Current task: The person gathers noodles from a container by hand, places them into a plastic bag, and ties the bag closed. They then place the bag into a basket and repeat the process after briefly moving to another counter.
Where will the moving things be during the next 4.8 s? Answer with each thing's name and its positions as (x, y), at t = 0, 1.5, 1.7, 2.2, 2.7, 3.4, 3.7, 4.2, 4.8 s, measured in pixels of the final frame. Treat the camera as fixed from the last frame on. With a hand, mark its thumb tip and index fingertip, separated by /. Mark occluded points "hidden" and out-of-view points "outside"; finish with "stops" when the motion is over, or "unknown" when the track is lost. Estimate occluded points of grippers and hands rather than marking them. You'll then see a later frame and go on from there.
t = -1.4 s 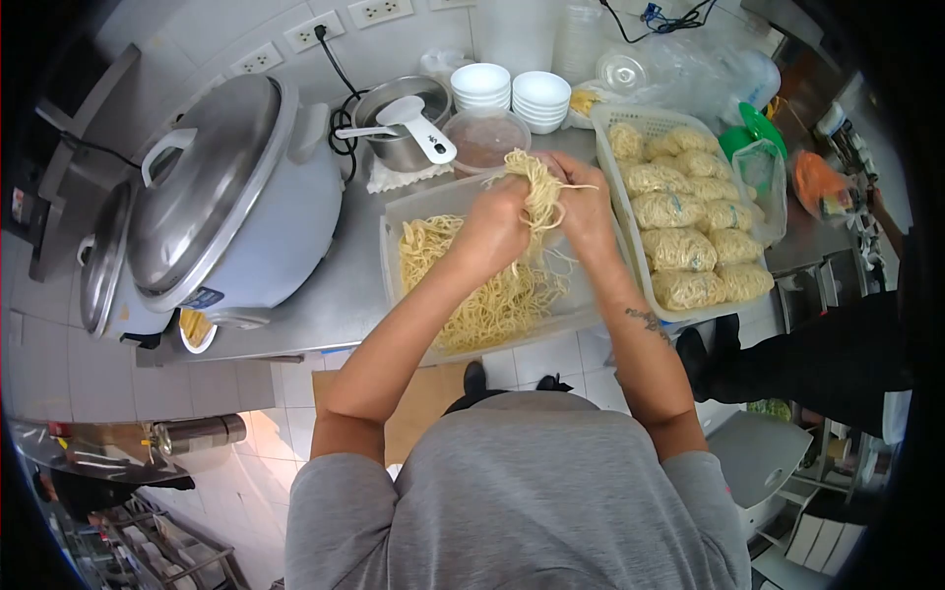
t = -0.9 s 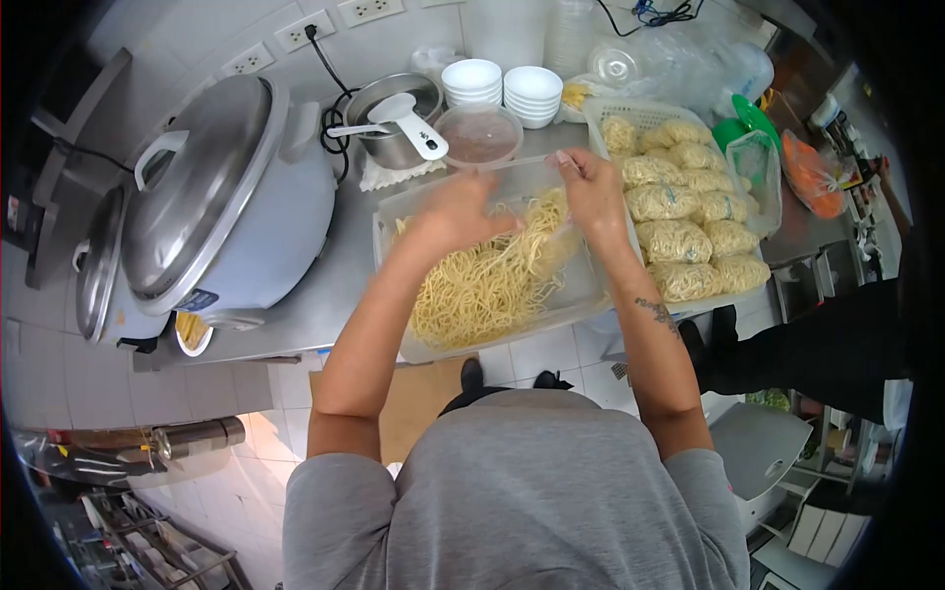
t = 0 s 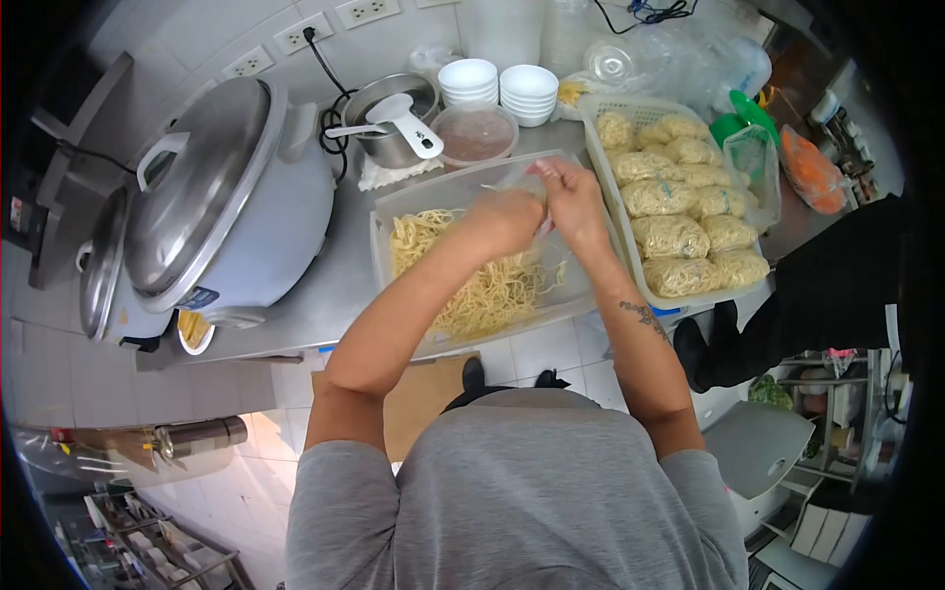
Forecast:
small clear plastic noodle bag: (532, 199) (515, 226) (516, 229) (529, 224) (533, 230) (625, 140) (736, 69) (768, 112) (762, 113)
loose yellow noodles: (475, 283) (449, 270) (450, 274) (458, 273) (466, 271) stops
left hand: (523, 227)/(524, 220) (369, 221)/(387, 188) (295, 213)/(322, 185) (483, 287)/(494, 266) (514, 209)/(517, 188) (481, 163)/(497, 156) (512, 258)/(518, 252) (548, 294)/(549, 285) (553, 260)/(556, 242)
right hand: (539, 167)/(530, 175) (527, 218)/(517, 204) (536, 213)/(526, 200) (552, 195)/(550, 185) (545, 180)/(538, 189) (661, 58)/(644, 57) (765, 23)/(755, 15) (747, 112)/(740, 102) (731, 156)/(729, 154)

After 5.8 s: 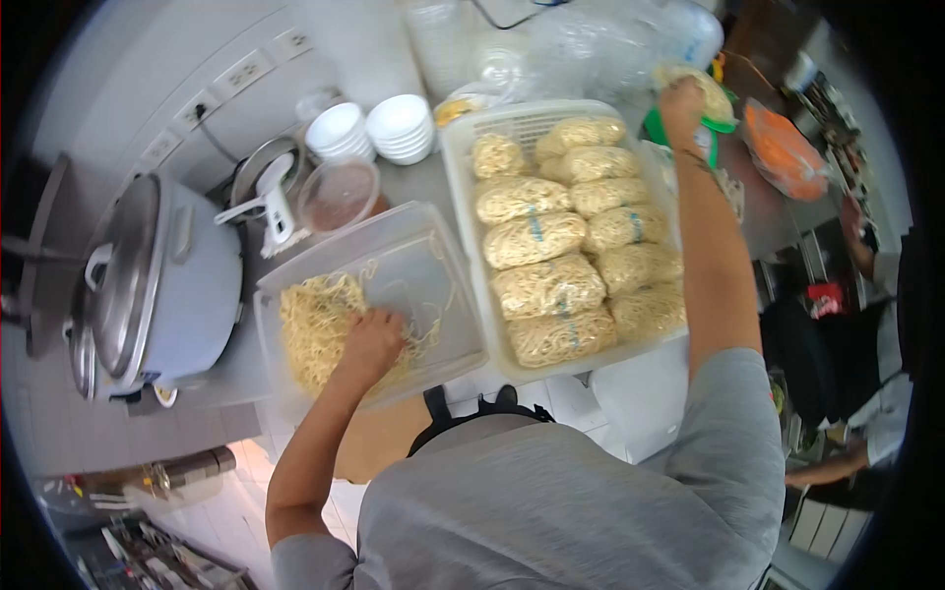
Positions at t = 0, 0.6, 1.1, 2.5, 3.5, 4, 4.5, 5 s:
small clear plastic noodle bag: (700, 94) (595, 100) (348, 346) (346, 318) (344, 275) (427, 358) (676, 309) (703, 178)
left hand: (403, 347)/(398, 323) (316, 297)/(317, 300) (141, 256)/(155, 258) (337, 299)/(324, 287) (301, 349)/(239, 278) (452, 411)/(455, 331) (691, 332)/(676, 288) (688, 113)/(669, 133)
right hand: (669, 80)/(680, 80) outside (350, 268)/(360, 277) (404, 258)/(396, 262) (376, 223)/(366, 226) (493, 271)/(468, 258) (705, 348)/(694, 258) (716, 186)/(678, 133)

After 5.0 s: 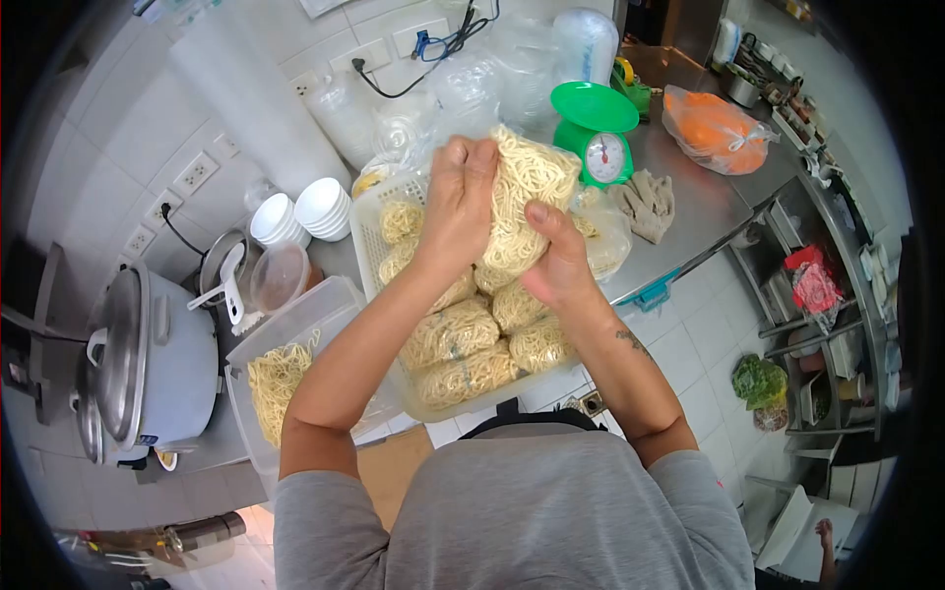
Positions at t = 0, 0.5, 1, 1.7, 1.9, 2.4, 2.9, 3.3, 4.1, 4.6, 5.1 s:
small clear plastic noodle bag: (524, 199) (569, 124) (599, 163) (600, 219) (598, 224) (597, 223) (597, 223) (597, 223) (597, 223) hidden hidden
large clear plastic bag of noodle portions: (602, 233) (595, 241) (589, 249) (605, 214) (594, 213) stops
left hand: (486, 142)/(493, 165) (591, 146)/(547, 114) (613, 187)/(583, 140) (617, 226)/(611, 206) (619, 231)/(613, 213) (521, 272)/(520, 255) (440, 323)/(436, 300) (533, 404)/(530, 384) (638, 517)/(639, 515) outside outside
right hand: (531, 203)/(502, 161) (578, 123)/(555, 103) (595, 189)/(594, 173) (655, 156)/(649, 150) (628, 202)/(622, 172) (604, 221)/(596, 201) (657, 220)/(661, 200) (731, 302)/(726, 301) (686, 551)/(697, 545) outside outside

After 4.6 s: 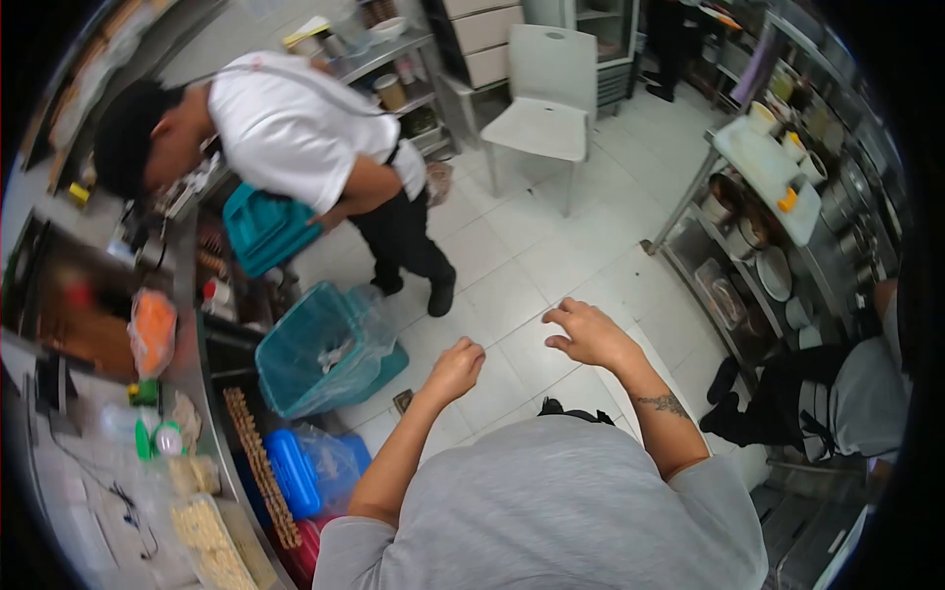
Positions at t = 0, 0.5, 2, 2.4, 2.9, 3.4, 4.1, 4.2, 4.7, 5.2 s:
small clear plastic noodle bag: hidden hidden (277, 37) (261, 52) (273, 59) (264, 46) (324, 33) (328, 44) (337, 142) (331, 488)
left hand: (482, 360)/(482, 358) (528, 163)/(526, 163) (277, 38)/(267, 51) (245, 44)/(239, 47) (270, 44)/(264, 48) (252, 26)/(248, 28) (304, 2)/(299, 8) (311, 2)/(308, 10) (255, 127)/(242, 149) (372, 537)/(367, 567)
right hand: (550, 345)/(548, 324) (552, 199)/(547, 188) (371, 39)/(369, 32) (371, 47)/(371, 39) (370, 48)/(371, 41) (371, 48)/(371, 41) (335, 29)/(327, 25) (338, 34)/(329, 38) (325, 166)/(308, 188) (283, 456)/(274, 473)

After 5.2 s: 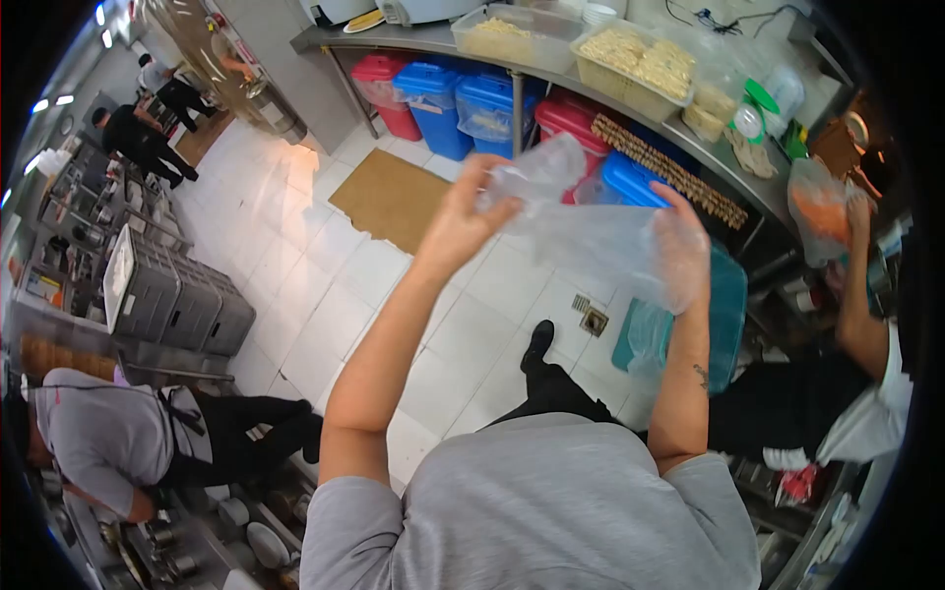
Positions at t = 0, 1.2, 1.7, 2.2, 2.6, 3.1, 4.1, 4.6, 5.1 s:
small clear plastic noodle bag: (591, 229) (545, 14) (562, 27) outside outside outside (529, 1) (552, 24) outside
loose yellow noodles: (499, 32) (500, 35) outside (501, 25) (504, 1) (506, 15) (504, 5) (511, 23) outside
left hand: (523, 204)/(507, 169) (495, 45)/(509, 36) outside (501, 34)/(512, 29) (503, 3)/(515, 1) (513, 9)/(517, 15) (535, 20)/(534, 21) (520, 39)/(519, 36) outside
right hand: (657, 220)/(653, 195) (567, 13)/(565, 3) (560, 39)/(551, 35) outside outside (521, 3)/outside outside (552, 17)/(552, 20) outside

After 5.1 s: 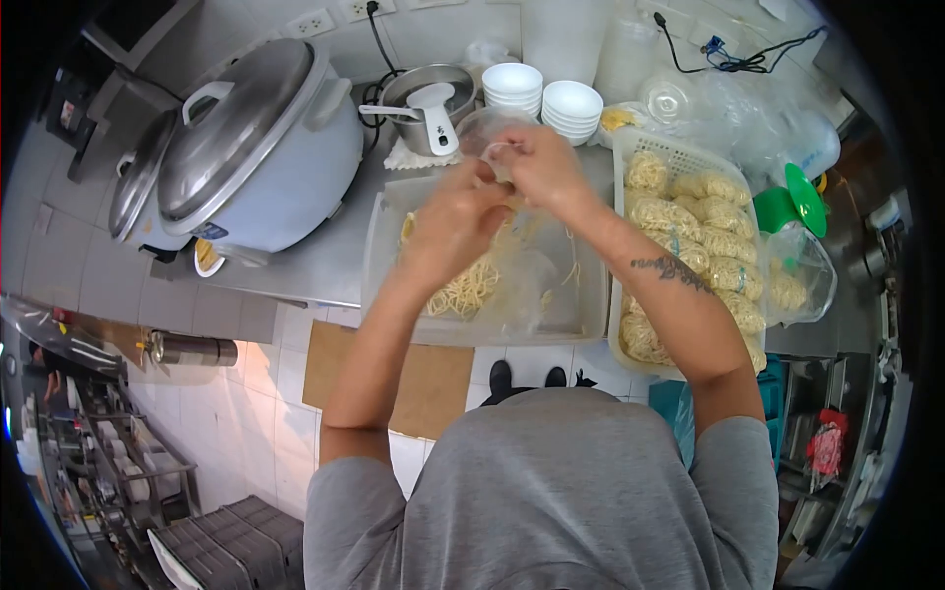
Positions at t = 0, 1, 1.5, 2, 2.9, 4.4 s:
small clear plastic noodle bag: (514, 214) (545, 220) (551, 218) (541, 236) (550, 231) (542, 224)
left hand: (508, 222)/(503, 180) (521, 219)/(518, 194) (523, 211)/(529, 160) (507, 242)/(515, 221) outside (516, 202)/(519, 192)
right hand: (494, 148)/(494, 154) (567, 155)/(556, 159) (568, 164)/(561, 162) (562, 232)/(555, 204) (572, 188)/(569, 188) (565, 165)/(552, 177)

